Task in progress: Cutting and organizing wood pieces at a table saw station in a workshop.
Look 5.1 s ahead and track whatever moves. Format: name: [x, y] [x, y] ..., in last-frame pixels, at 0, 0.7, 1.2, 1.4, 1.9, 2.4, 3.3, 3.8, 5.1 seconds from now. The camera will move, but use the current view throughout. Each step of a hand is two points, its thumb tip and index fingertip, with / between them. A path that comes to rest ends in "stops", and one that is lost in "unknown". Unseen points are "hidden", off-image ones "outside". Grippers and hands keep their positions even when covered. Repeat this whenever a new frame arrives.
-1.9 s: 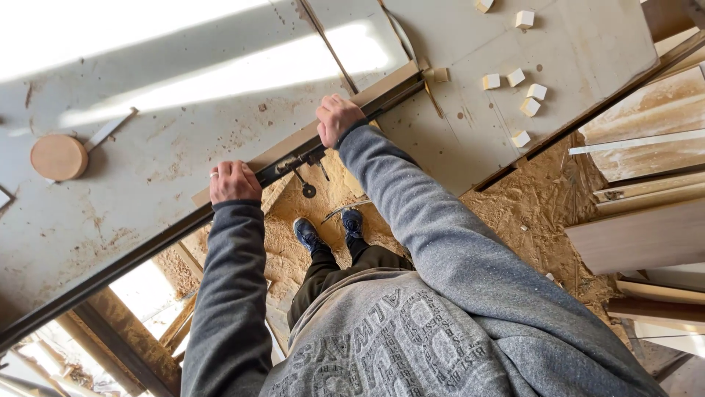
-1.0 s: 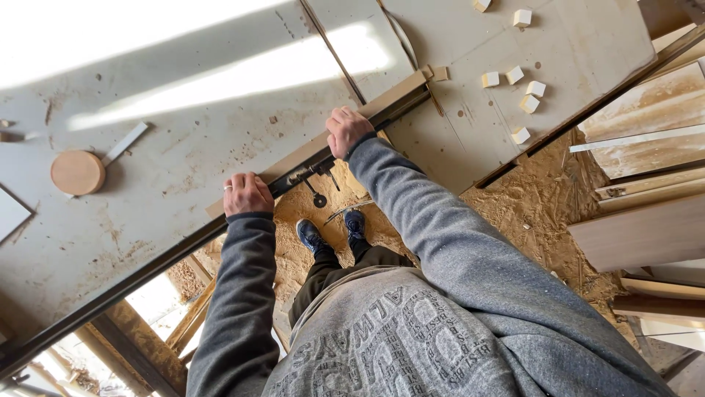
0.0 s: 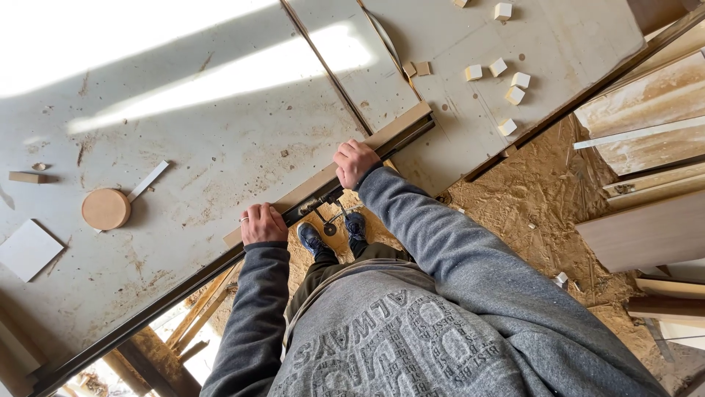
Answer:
thin brown wooden strip: [327, 174] [321, 168] [304, 168] [303, 166] [321, 151] [307, 163] [295, 166] [316, 145] [299, 121]
sliding saw table with black fence: [198, 160] [192, 154] [191, 142] [193, 139] [193, 139] [193, 139] [193, 139] [186, 135] [160, 114]
left hand: [270, 209]/[268, 207] [262, 202]/[261, 201] [247, 199]/[240, 204] [237, 202]/[234, 203] [265, 188]/[262, 186] [246, 200]/[236, 202] [231, 211]/[235, 213] [260, 181]/[260, 175] [236, 149]/[237, 160]
right hand: [342, 165]/[341, 162] [338, 156]/[336, 155] [321, 152]/[319, 146] [319, 148]/[319, 144] [317, 146]/[319, 135] [309, 156]/[317, 150] [317, 139]/[313, 141] [324, 132]/[328, 132] [318, 106]/[315, 106]

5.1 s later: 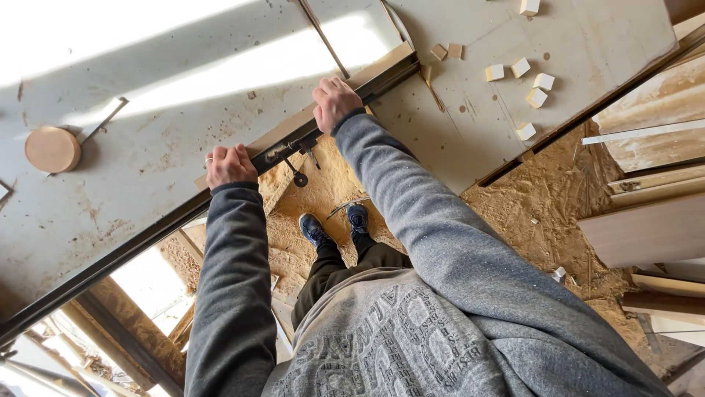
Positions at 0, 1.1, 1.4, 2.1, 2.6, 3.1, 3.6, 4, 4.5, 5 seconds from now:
thin brown wooden strip: [304, 117] [334, 173] [337, 169] [342, 166] [346, 168] [329, 131] [303, 99] [312, 112] [332, 156] [351, 176]
sliding saw table with black fence: [159, 104] [197, 154] [198, 154] [198, 154] [198, 158] [178, 121] [150, 88] [160, 101] [189, 143] [207, 165]
left hand: [238, 144]/[238, 155] [276, 198]/[272, 200] [279, 202]/[272, 202] [289, 193]/[280, 196] [284, 199]/[285, 201] [263, 163]/[264, 167] [239, 128]/[240, 135] [249, 144]/[251, 146] [285, 182]/[272, 183] [283, 183]/[283, 187]
right hand: [324, 102]/[321, 102] [352, 162]/[352, 157] [351, 161]/[349, 155] [347, 155]/[351, 156] [357, 158]/[355, 156] [341, 121]/[340, 121] [320, 80]/[317, 84] [328, 98]/[325, 100] [346, 144]/[344, 141] [370, 177]/[377, 167]

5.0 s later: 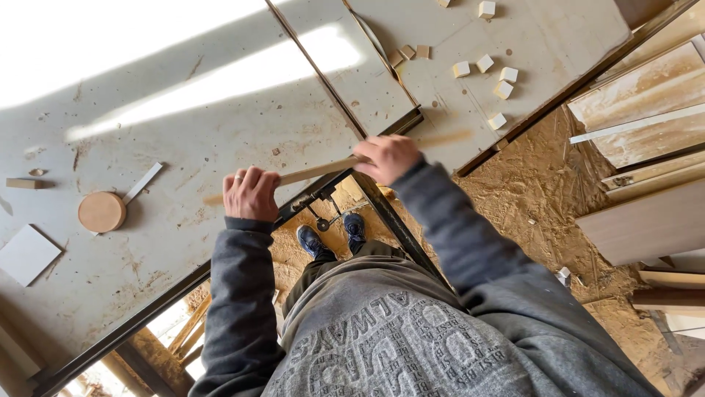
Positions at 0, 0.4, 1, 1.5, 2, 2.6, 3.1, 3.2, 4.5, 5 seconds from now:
thin brown wooden strip: [336, 167] [422, 118] [448, 121] [436, 104] [458, 64] [480, 76] [469, 44] [467, 53] outside outside
small brown square offcut: [423, 52] [423, 52] [423, 52] [423, 52] [423, 52] [476, 36] [508, 35] stops
small brown square offcut: [408, 52] [408, 52] [408, 52] [408, 52] [408, 52] [464, 52] stops
left hand: [271, 177]/[272, 181] [352, 156]/[339, 128] [365, 192]/[362, 175] [366, 191]/[361, 175] [362, 193]/[357, 177] [361, 196]/[356, 179] [354, 205]/[347, 190] [351, 210]/[343, 194] [125, 317]/[132, 309] [79, 347]/[77, 355]
right hand: [355, 166]/[361, 156] [455, 203]/[457, 197] [482, 190]/[485, 165] [464, 175]/[472, 155] [483, 131]/[485, 111] [504, 155]/[508, 139] [495, 110]/[494, 88] [496, 135]/[503, 114] [262, 255]/[260, 250] [293, 255]/[292, 251]

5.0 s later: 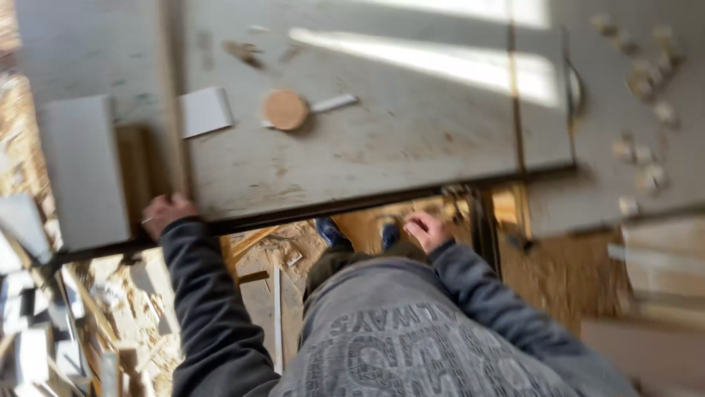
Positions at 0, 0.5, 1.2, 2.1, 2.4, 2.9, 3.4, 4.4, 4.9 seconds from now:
thin brown wooden strip: [174, 88] [342, 88] stops
left hand: [176, 194]/[166, 201] [410, 204]/[414, 200] [446, 218]/[442, 210] [378, 266]/[371, 261] [377, 347]/[374, 342] [403, 362]/[401, 358] [385, 384]/[384, 382] outside outside
right hand: [411, 223]/[408, 219] [518, 246]/[521, 252] [517, 223]/[518, 209] [393, 240]/[393, 233] [419, 273]/[415, 268] [431, 304]/[428, 299] [300, 370]/[291, 371] outside [342, 349]/[316, 362]

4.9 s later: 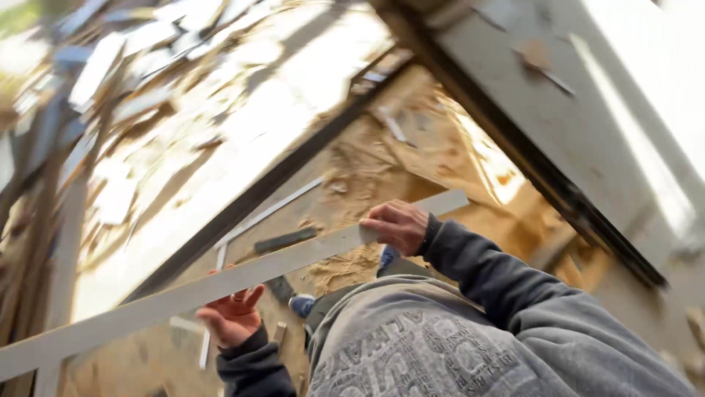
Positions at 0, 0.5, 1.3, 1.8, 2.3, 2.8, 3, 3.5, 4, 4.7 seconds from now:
long white laminated strip: [220, 286] [580, 200] [646, 261] [638, 266] [656, 287] [654, 286] [652, 285] [648, 283] [662, 286] [644, 262]
sliding saw table with black fence: [600, 94] [600, 94] [600, 94] [600, 94] [600, 94] [600, 94] [600, 94] [600, 94] [600, 94] [595, 148]
left hand: [191, 321]/[210, 278] [534, 164]/[539, 161] [597, 242]/[623, 229] [606, 247]/[624, 238] [625, 261]/[643, 262] [630, 261]/[643, 264] [628, 261]/[642, 263] [625, 261]/[638, 263] [612, 258]/[625, 258] [613, 245]/[615, 238]
right hand: [380, 243]/[363, 223] [605, 288]/[663, 273] [654, 314]/[673, 301] [659, 342]/[661, 347] outside [573, 382]/[577, 385] [570, 378]/[572, 381] [580, 393]/outside [698, 323]/outside [669, 307]/[672, 302]

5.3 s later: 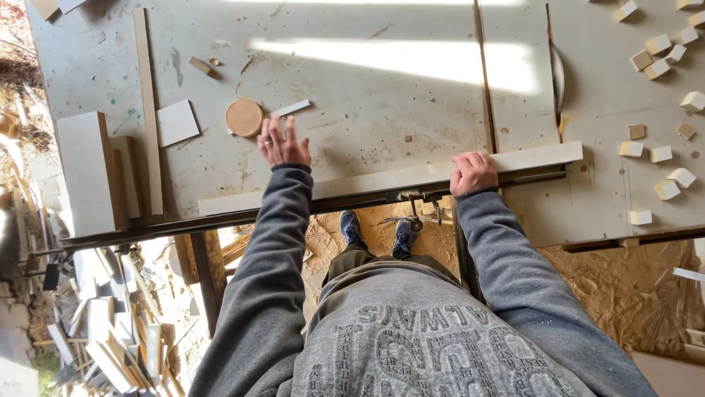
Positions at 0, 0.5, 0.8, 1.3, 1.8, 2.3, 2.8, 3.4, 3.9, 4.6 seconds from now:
long white laminated strip: [391, 180] [404, 192] [394, 200] [391, 217] [404, 222] [408, 202] [407, 186] [403, 166] [402, 159] [404, 210]
round wooden disc: [243, 117] [222, 117] [232, 133] stops
short white edge-banding strip: [289, 109] [271, 95] [293, 97] stops
sliding saw table with black fence: [325, 99] [325, 99] [325, 99] [345, 130] [350, 133] [353, 112] [350, 98] [349, 78] [349, 74] [352, 121]
left hand: [305, 140]/[291, 118] [251, 112]/[248, 100] [372, 164]/[362, 151] [401, 215]/[392, 207] [406, 216]/[402, 210] [408, 198]/[407, 191] [409, 181]/[409, 174] [406, 159]/[406, 154] [405, 152]/[406, 148] [409, 202]/[409, 197]
right hand: [461, 168]/[454, 160] [476, 179]/[472, 173] [481, 186]/[476, 178] [485, 203]/[483, 195] [496, 203]/[494, 196] [507, 183]/[504, 177] [514, 166]/[509, 159] [517, 140]/[509, 136] [513, 133]/[508, 129] [509, 190]/[507, 182]

